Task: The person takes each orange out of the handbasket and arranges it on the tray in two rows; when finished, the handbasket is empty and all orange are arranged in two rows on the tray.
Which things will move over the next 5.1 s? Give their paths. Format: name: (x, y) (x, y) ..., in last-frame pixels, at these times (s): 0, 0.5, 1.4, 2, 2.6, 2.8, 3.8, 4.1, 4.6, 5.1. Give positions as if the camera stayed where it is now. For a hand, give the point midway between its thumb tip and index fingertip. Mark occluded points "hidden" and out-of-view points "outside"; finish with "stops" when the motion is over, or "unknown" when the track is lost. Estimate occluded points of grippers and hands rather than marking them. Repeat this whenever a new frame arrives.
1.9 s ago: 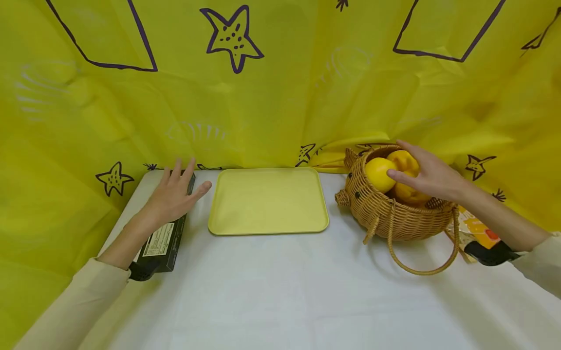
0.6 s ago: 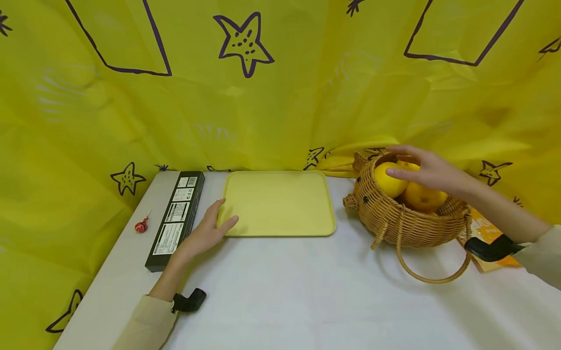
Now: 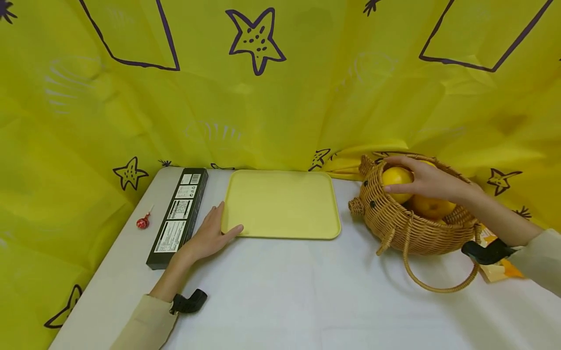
orange: (397, 184) (398, 183) (398, 184) (400, 185) (412, 174) (421, 163) (346, 167) (326, 163) (311, 167) (280, 184)
right hand: (390, 175) (395, 178) (398, 175) (399, 178) (415, 164) (426, 153) (356, 157) (333, 150) (313, 157) (278, 173)

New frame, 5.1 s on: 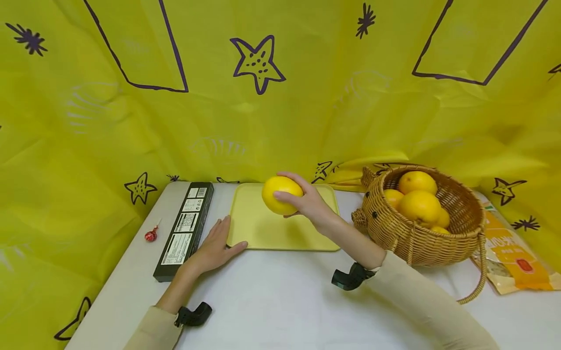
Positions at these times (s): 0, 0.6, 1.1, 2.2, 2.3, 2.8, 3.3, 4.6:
orange: (282, 194) (267, 187) (260, 184) (246, 186) stops
right hand: (280, 184) (266, 176) (259, 173) (245, 176) (244, 176) (242, 175) (243, 175) (354, 267)

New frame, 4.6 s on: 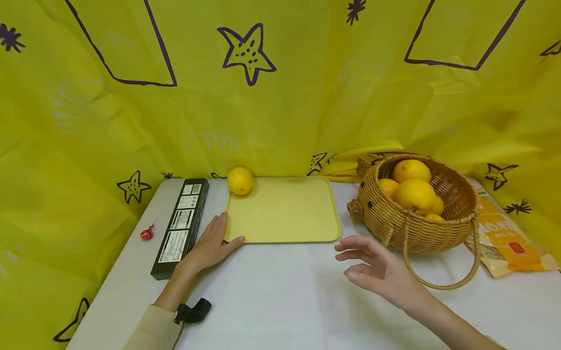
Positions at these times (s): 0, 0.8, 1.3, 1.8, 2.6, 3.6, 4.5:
right hand: (351, 258) (410, 191) (413, 176) (421, 175) (426, 166) (406, 189) (402, 190)

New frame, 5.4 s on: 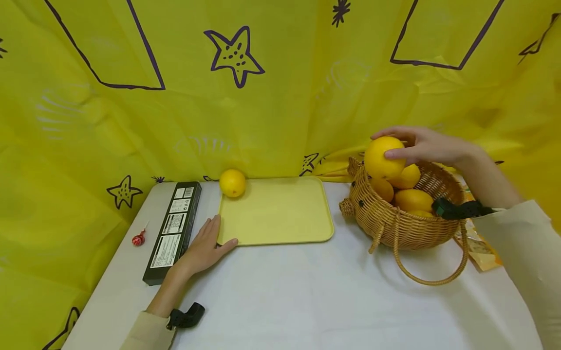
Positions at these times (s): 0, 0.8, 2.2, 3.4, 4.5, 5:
orange: (385, 157) (328, 188) (292, 202) (264, 173) (256, 180) (255, 182)
right hand: (385, 147) (328, 174) (295, 192) (269, 168) (256, 174) (257, 179)

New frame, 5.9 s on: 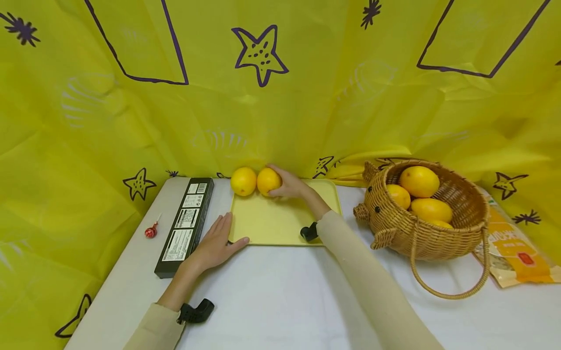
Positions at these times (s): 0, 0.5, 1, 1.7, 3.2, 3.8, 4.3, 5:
right hand: (271, 179) (271, 177) (314, 242) (383, 222) (404, 180) (397, 184) (389, 191) (392, 200)

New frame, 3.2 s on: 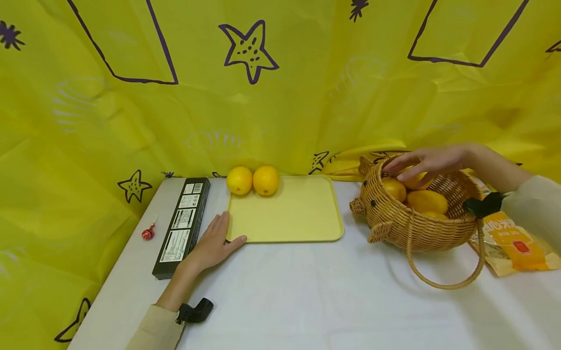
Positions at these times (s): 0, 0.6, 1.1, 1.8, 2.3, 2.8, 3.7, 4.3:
orange: (394, 190) (395, 191) (396, 192) (397, 193) (393, 191) (395, 189) (415, 167) (377, 159)
right hand: (399, 174) (392, 178) (384, 185) (388, 194) (385, 190) (387, 190) (415, 159) (384, 150)

